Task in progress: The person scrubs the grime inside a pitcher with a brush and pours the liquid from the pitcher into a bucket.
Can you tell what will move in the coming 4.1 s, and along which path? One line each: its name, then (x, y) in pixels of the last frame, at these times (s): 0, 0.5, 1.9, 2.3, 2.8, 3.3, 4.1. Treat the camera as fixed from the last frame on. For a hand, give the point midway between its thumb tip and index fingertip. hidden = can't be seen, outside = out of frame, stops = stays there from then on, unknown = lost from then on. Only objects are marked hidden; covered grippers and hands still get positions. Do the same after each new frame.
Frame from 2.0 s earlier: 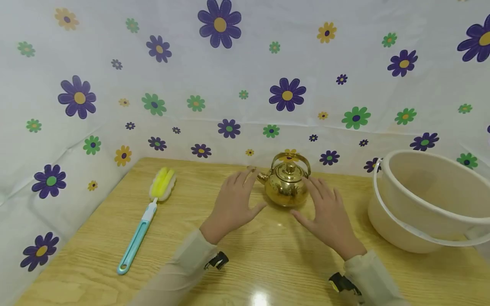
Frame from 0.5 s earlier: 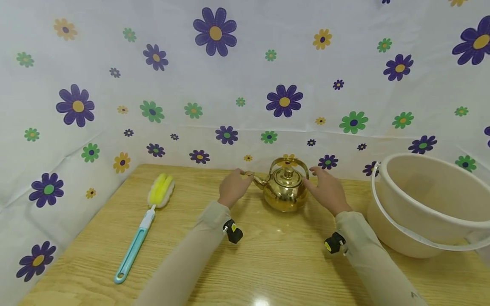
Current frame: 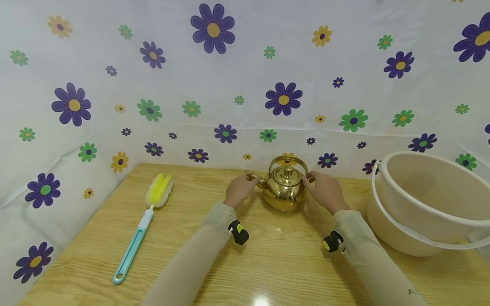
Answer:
gold metal teapot: (284, 191) (284, 191) (267, 207) stops
gold teapot lid: (286, 175) (286, 175) (286, 175) (286, 175) (286, 175) (286, 175) (267, 190)
left hand: (249, 180) (248, 182) (229, 197) (227, 201) (228, 191) (243, 179) (243, 179)
right hand: (293, 178) (294, 179) (279, 191) (279, 191) (276, 183) (261, 180) (256, 184)

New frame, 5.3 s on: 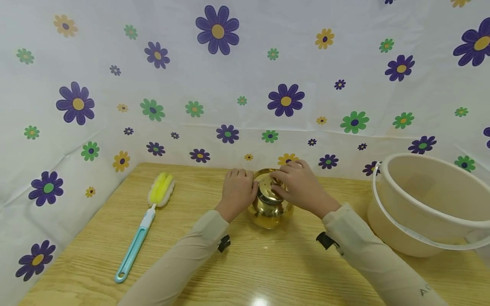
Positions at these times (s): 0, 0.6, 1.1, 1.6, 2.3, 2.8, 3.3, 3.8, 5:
gold teapot lid: (271, 189) (288, 203) (314, 220) (331, 220) (334, 225) stops
right hand: (262, 181) (277, 197) (300, 211) (314, 211) (319, 217) (318, 217) (318, 219) (316, 214) (271, 194)

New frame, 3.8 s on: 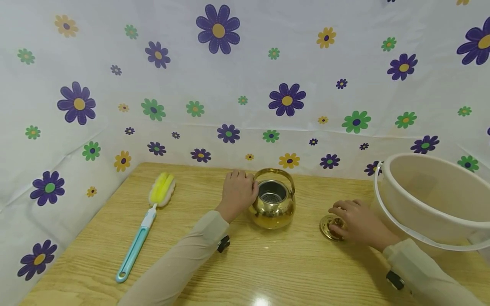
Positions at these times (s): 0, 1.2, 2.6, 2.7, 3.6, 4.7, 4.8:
right hand: (317, 214) (272, 194) (262, 205) (262, 203) (263, 200) (267, 195) (268, 194)

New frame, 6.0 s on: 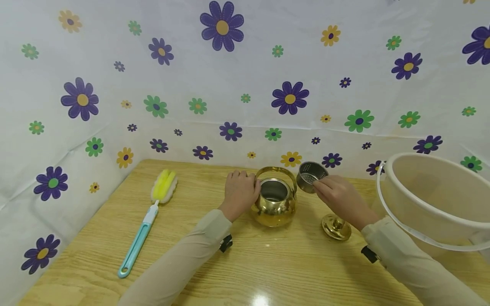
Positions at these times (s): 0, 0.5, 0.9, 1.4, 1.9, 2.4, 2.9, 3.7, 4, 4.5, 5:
metal mesh tea strainer: (312, 177) (318, 191) (316, 198) (313, 199) (312, 199) (311, 199) (311, 198) (309, 199) (309, 199) hidden hidden
left hand: (247, 179) (247, 179) (247, 179) (247, 178) (247, 179) (247, 179) (247, 179) (247, 175) (241, 176) (207, 193) (176, 203)
right hand: (300, 183) (307, 197) (305, 201) (304, 204) (304, 204) (301, 203) (299, 200) (294, 188) (289, 183) (284, 188) (284, 186)

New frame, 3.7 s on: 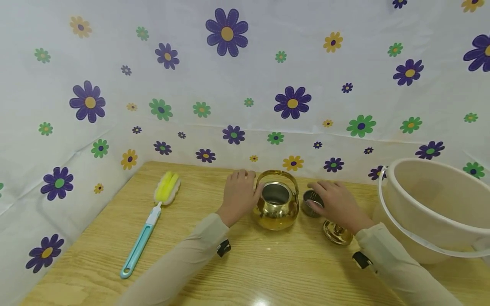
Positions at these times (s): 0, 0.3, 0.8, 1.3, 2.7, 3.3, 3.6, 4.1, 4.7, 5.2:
yellow sponge brush with blue handle: (153, 218) (153, 218) (153, 218) (153, 218) (147, 213) (136, 200) (136, 196) (137, 181) (150, 153) (198, 146)
left hand: (250, 178) (243, 179) (210, 195) (179, 205) (140, 221) (131, 206) (131, 198) (135, 179) (148, 155) (190, 146)
right hand: (296, 191) (291, 187) (286, 191) stops

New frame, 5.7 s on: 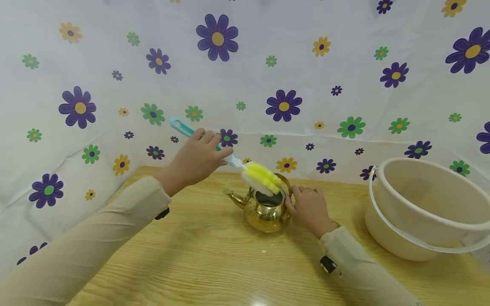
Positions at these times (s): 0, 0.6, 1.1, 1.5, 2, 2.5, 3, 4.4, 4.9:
yellow sponge brush with blue handle: (229, 158) (248, 157) (254, 164) (257, 167) (257, 174) (256, 173) (257, 173) (268, 170) (273, 171)
left hand: (221, 157) (242, 158) (244, 160) (246, 167) (247, 175) (246, 174) (247, 175) (259, 175) (262, 170)

